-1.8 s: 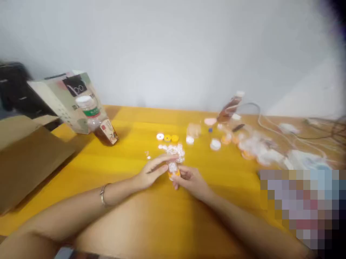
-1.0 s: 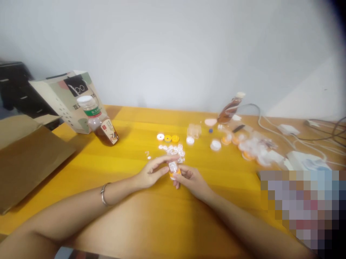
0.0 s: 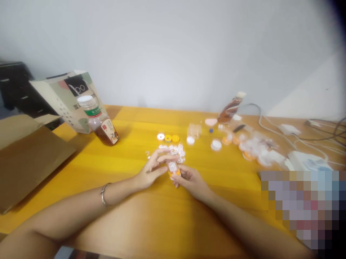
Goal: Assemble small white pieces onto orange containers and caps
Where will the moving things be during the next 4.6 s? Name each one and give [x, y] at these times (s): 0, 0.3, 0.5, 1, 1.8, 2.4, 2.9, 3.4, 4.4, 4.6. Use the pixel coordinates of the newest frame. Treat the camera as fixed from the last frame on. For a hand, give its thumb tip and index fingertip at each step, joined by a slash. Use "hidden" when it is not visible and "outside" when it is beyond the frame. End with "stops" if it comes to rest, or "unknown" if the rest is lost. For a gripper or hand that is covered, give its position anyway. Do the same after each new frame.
orange container with clear top: [174, 170] [174, 170] [174, 170] [174, 169] [174, 170] [174, 171] [173, 168] [174, 171] [181, 168] [227, 140]
left hand: [170, 169]/[170, 152] [170, 168]/[169, 149] [169, 165]/[167, 147] [170, 170]/[169, 150] [171, 169]/[173, 156] [172, 170]/[175, 165] [172, 169]/[173, 161] [174, 173]/[176, 170] [177, 187]/[176, 163] [178, 214]/[187, 198]
right hand: [171, 176]/[171, 177] [171, 175]/[172, 177] [171, 176]/[172, 176] [171, 177]/[171, 176] [172, 175]/[173, 178] [170, 179]/[169, 173] [174, 172]/[171, 177] [182, 170]/[173, 181] [178, 172]/[179, 165] [217, 140]/[219, 140]

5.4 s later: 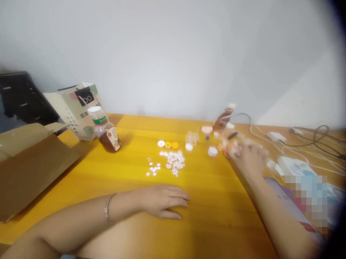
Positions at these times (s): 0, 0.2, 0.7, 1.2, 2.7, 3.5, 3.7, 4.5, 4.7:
white disc with centre hole: [161, 144] [161, 144] [161, 144] [161, 144] [162, 144] [169, 177] stops
small white ring: [162, 153] [162, 153] [162, 153] [162, 153] [165, 179] hidden hidden hidden hidden
left hand: [181, 223]/[192, 210] [181, 223]/[192, 209] [181, 221]/[190, 208] [160, 156]/[162, 154] [161, 155]/[165, 148] [158, 191]/[171, 183] [158, 189]/[169, 184] [146, 159]/[148, 158] [146, 160]/[149, 160]
right hand: [228, 146]/[237, 144] [212, 151]/[215, 150] [176, 171]/[183, 179] [179, 169]/[186, 178] [178, 171]/[184, 179] [178, 170]/[185, 178] [178, 171]/[186, 178] [174, 189]/[166, 179] [173, 190]/[165, 180]

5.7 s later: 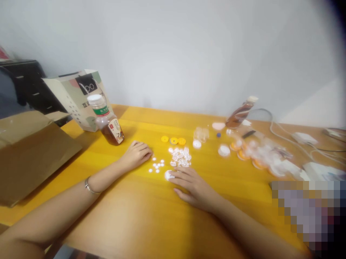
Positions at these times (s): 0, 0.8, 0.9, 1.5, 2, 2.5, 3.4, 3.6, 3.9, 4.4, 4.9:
left hand: [151, 153]/[151, 154] [164, 168]/[165, 169] [167, 171]/[168, 172] [164, 179]/[171, 177] [164, 181]/[175, 176] [164, 181]/[175, 176] [164, 183]/[173, 179] [165, 184]/[174, 180] [157, 172]/[160, 169] [152, 173]/[153, 169] [154, 172]/[160, 171]

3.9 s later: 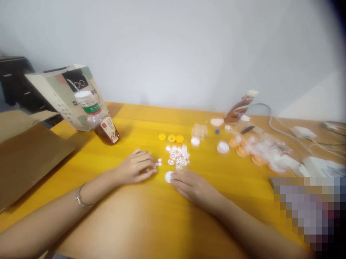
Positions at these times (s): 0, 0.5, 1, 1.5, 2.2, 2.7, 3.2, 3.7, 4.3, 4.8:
white disc with centre hole: [169, 177] [170, 177] [169, 178] [167, 179] [168, 179] [167, 180] [167, 180] [166, 182] stops
tiny white gear: hidden [148, 170] [154, 170] [165, 179] [166, 179] hidden hidden hidden hidden hidden
tiny white gear: [155, 170] [155, 170] [155, 170] [155, 170] [155, 170] [155, 170] [157, 172] [157, 172] [157, 170] [162, 179]
left hand: [153, 172]/[157, 168] [149, 173]/[150, 169] [151, 172]/[157, 170] [160, 182]/[163, 183] [161, 186]/[166, 186] [150, 171]/[156, 165] [153, 173]/[157, 173] [155, 175]/[158, 173] [155, 172]/[157, 171] [158, 181]/[162, 181]
right hand: [178, 186]/[170, 182] [178, 185]/[171, 182] [179, 185]/[171, 184] [178, 188]/[167, 185] [179, 187]/[168, 184] [179, 188]/[169, 185] [180, 188]/[168, 185] [181, 189]/[167, 187] [182, 192]/[167, 190] [184, 192]/[167, 191]

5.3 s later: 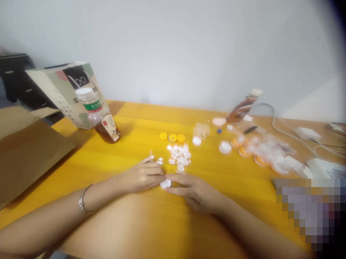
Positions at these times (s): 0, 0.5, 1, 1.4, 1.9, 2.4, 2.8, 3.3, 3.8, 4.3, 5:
white round cap: [225, 147] [225, 147] [225, 147] [225, 147] [225, 147] [225, 147] [225, 147] [225, 147] [225, 147] [225, 147] [213, 148]
left hand: [162, 181]/[165, 182] [159, 184]/[164, 183] [159, 191]/[165, 185] [159, 189]/[166, 185] [160, 190]/[167, 183] [163, 189]/[168, 184] [165, 189]/[170, 179] [164, 189]/[171, 177] [164, 190]/[168, 177] [176, 149]/[180, 143] [208, 149]/[212, 153]
right hand: [184, 192]/[167, 190] [183, 191]/[168, 191] [182, 196]/[165, 193] [181, 198]/[165, 192] [179, 200]/[163, 190] [183, 195]/[166, 192] [185, 194]/[166, 192] [179, 181]/[181, 169] [170, 188]/[170, 175] [171, 189]/[171, 175] [170, 194]/[169, 179]

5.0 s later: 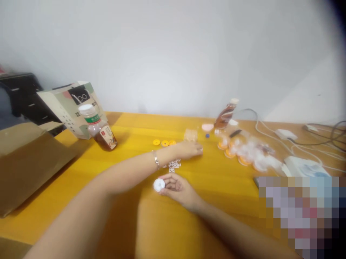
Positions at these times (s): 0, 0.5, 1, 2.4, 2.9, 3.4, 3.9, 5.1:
white disc with centre hole: [159, 185] [159, 185] [160, 182] [162, 180] [162, 181] [164, 177] stops
white round cap: [201, 151] [189, 149] stops
orange round cap: [173, 143] [173, 143] [173, 143] [173, 143] [173, 144] [158, 157] [157, 169] [160, 176]
left hand: [196, 152]/[200, 156] [175, 145]/[184, 140] [151, 177]/[158, 171] [150, 153]/[153, 148] [175, 147]/[177, 142] [155, 158]/[160, 150] [154, 171]/[160, 162] [157, 181]/[164, 171]
right hand: [160, 193]/[160, 180] [160, 193]/[160, 181] [162, 190]/[161, 177] [163, 187]/[163, 175] [163, 188]/[162, 175] [164, 183]/[165, 173] [165, 180]/[166, 170] [163, 183]/[164, 174]

